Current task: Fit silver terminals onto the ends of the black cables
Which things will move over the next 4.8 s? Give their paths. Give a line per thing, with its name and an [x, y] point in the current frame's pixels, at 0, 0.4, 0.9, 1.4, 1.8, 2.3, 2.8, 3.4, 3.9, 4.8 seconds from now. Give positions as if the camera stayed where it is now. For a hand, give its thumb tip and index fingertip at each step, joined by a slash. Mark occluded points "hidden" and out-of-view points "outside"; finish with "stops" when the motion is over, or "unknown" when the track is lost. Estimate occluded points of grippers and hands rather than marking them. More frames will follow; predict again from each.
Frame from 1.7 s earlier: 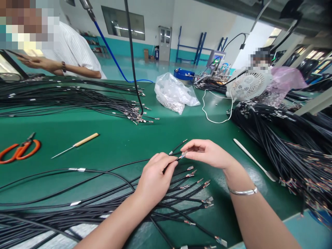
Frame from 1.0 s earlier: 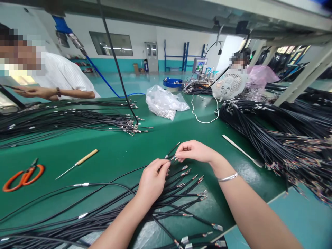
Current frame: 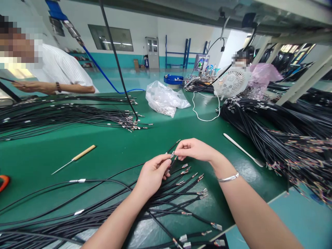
bundle of black cables with silver terminals: [112, 211] [117, 206] [116, 206] [114, 208] [113, 208] [107, 213] [112, 212] [109, 210] [107, 212] [105, 210]
right hand: [176, 154]/[178, 155] [180, 157]/[176, 154] [181, 156]/[176, 150] [181, 156]/[174, 152] [180, 157]/[173, 154] [176, 156]/[175, 157] [178, 154]/[177, 156] [185, 161]/[184, 161] [188, 157]/[186, 157] [181, 162]/[182, 160]

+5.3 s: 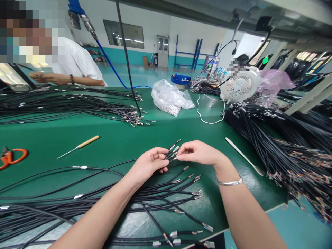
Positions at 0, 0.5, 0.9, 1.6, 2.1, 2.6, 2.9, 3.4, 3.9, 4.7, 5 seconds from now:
bundle of black cables with silver terminals: [99, 197] [98, 197] [98, 197] [95, 197] [97, 198] [95, 199] [90, 200] [87, 199] [86, 199] [91, 198] [91, 198]
left hand: [171, 161]/[169, 153] [171, 161]/[170, 153] [171, 161]/[170, 154] [170, 160]/[169, 152] [174, 162]/[168, 165] [169, 183]/[168, 178] [167, 171]/[167, 167] [167, 167]/[164, 160] [168, 165]/[166, 167] [169, 166]/[168, 168] [169, 163]/[165, 170]
right hand: [180, 159]/[179, 159] [179, 156]/[181, 161] [178, 153]/[179, 160] [176, 158]/[176, 158] [190, 167]/[185, 164] [187, 169]/[187, 167] [186, 166]/[184, 165] [174, 166]/[173, 163] [177, 158]/[179, 159] [181, 173]/[180, 174] [180, 157]/[180, 158]

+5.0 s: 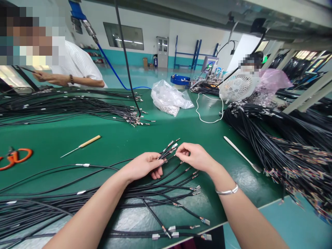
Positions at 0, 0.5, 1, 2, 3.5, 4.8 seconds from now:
left hand: [168, 161]/[164, 167] [169, 162]/[165, 167] [170, 168]/[168, 169] [170, 170]/[168, 168] [170, 176]/[169, 171] [172, 170]/[171, 168]
right hand: [179, 155]/[179, 156] [181, 160]/[182, 161] [188, 165]/[185, 162] [185, 163]/[185, 164] [205, 201]/[205, 198] [192, 162]/[191, 163]

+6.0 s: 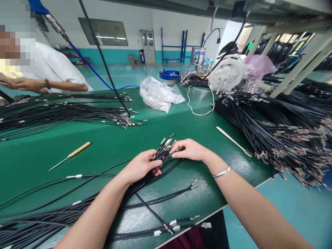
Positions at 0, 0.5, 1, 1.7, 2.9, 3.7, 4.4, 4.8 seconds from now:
bundle of black cables with silver terminals: [93, 201] [91, 204] [98, 202] [94, 206] [99, 199] [94, 203] [68, 219] [81, 212]
left hand: [165, 162]/[162, 162] [165, 163]/[162, 163] [168, 166]/[164, 166] [171, 167]/[167, 167] [166, 166]/[166, 162] [166, 165]/[164, 164] [169, 173]/[169, 166] [169, 171]/[168, 167]
right hand: [173, 157]/[170, 155] [177, 157]/[177, 155] [188, 157]/[185, 153] [198, 190]/[194, 183] [182, 155]/[178, 149] [182, 152]/[179, 148] [173, 228]/[175, 221] [179, 163]/[180, 160]

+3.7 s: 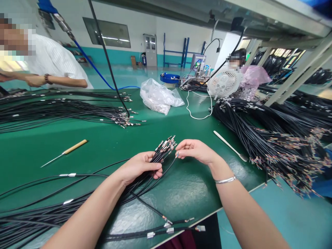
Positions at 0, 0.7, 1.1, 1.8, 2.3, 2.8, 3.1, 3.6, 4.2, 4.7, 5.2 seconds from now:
bundle of black cables with silver terminals: [88, 200] [60, 216] [73, 208] [83, 207] [83, 202] [90, 199] [89, 200] [88, 200] [89, 200] [93, 196] [89, 197]
left hand: [163, 165]/[161, 164] [166, 173]/[166, 166] [166, 170]/[165, 167] [168, 172]/[167, 167] [165, 172]/[167, 165] [165, 168]/[166, 167] [165, 168]/[164, 167] [165, 167]/[166, 164] [165, 169]/[167, 164] [167, 172]/[165, 168] [167, 165]/[165, 167]
right hand: [179, 153]/[177, 149] [167, 228]/[170, 222] [176, 164]/[178, 161] [189, 216]/[191, 216] [172, 160]/[173, 160] [175, 154]/[176, 158] [179, 157]/[179, 161] [182, 158]/[180, 154] [176, 157]/[176, 154] [182, 137]/[172, 135] [178, 141]/[170, 141]

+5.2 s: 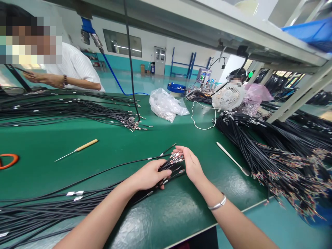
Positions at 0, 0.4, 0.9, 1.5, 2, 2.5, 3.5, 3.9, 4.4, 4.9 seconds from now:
bundle of black cables with silver terminals: [101, 194] [104, 193] [106, 192] [134, 193] [135, 194] [136, 192] [139, 189] stops
left hand: [174, 171]/[170, 173] [172, 168]/[172, 169] [172, 168]/[171, 170] [169, 166]/[171, 164] [170, 168]/[170, 167] [169, 165]/[169, 163] [170, 165]/[169, 162] [169, 165]/[168, 164] stops
right hand: [185, 149]/[176, 148] [193, 142]/[184, 144] [187, 150]/[184, 149] [188, 149]/[186, 147] [188, 149]/[187, 147] [176, 155]/[175, 156] [188, 148]/[186, 149] [188, 148]/[186, 150] [188, 148]/[186, 150] [180, 154]/[179, 155]

